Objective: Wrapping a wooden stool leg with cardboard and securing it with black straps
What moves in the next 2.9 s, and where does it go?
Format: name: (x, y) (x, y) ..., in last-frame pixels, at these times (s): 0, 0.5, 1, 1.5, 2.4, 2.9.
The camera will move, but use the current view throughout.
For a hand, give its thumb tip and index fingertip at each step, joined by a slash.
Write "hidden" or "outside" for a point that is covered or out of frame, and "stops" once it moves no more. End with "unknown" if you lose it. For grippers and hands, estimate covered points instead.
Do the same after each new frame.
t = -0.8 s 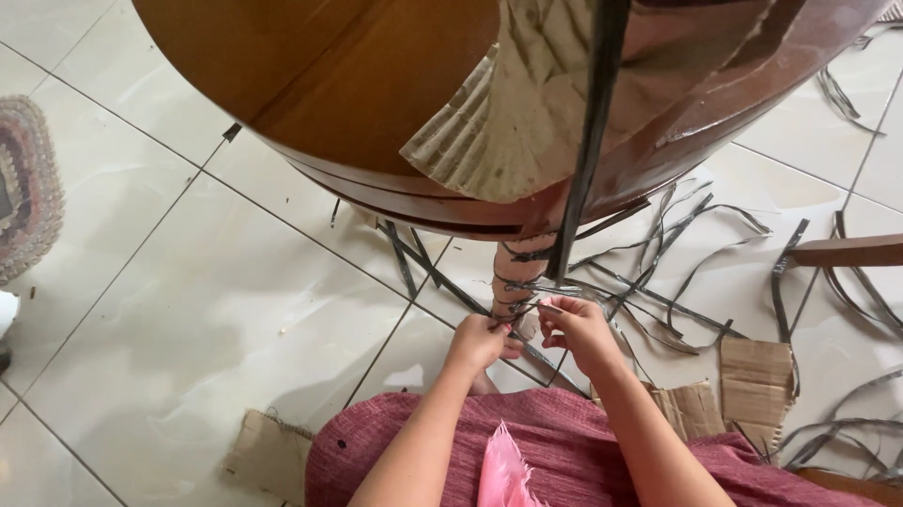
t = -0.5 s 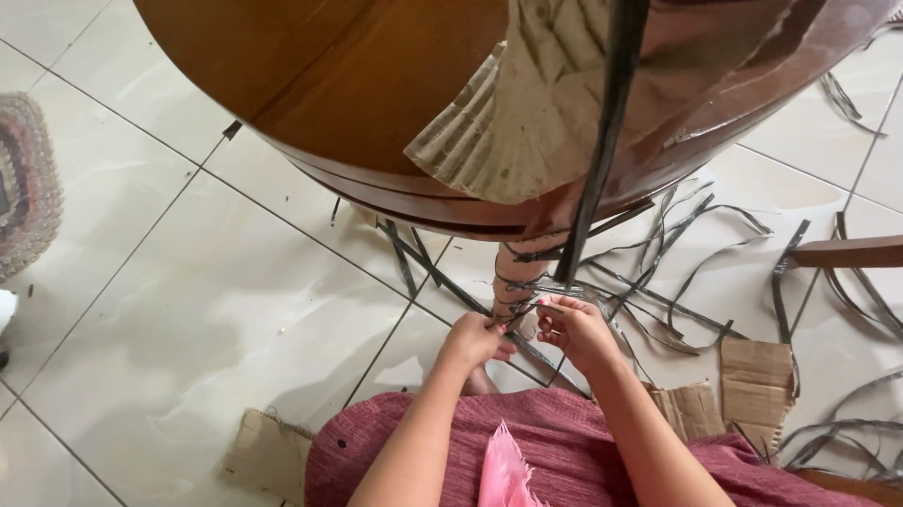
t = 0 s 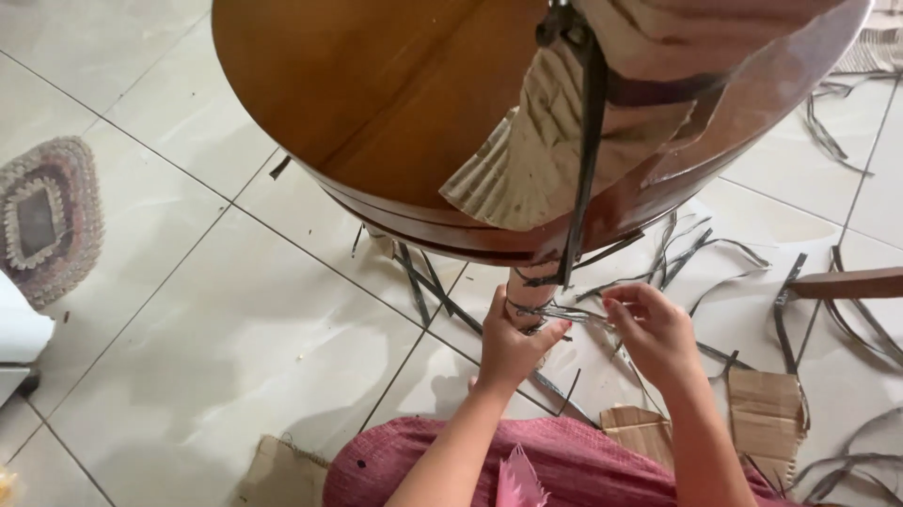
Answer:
round wooden chair with cardboard wrapping: (529, 85) (527, 47) (484, 68) (482, 80) (513, 92) (511, 103)
black tying strap: (562, 313) (550, 311) (450, 330) (435, 344) (396, 344) (360, 337)
left hand: (565, 328)/(534, 297) (535, 306)/(516, 297) (449, 320)/(442, 311) (421, 304)/(409, 304) (378, 279)/(370, 290) (413, 300)/(347, 307)
right hand: (607, 306)/(605, 296) (592, 328)/(587, 321) (568, 341)/(560, 338) (607, 251)/(583, 244) (596, 291)/(591, 254) (565, 314)/(573, 295)

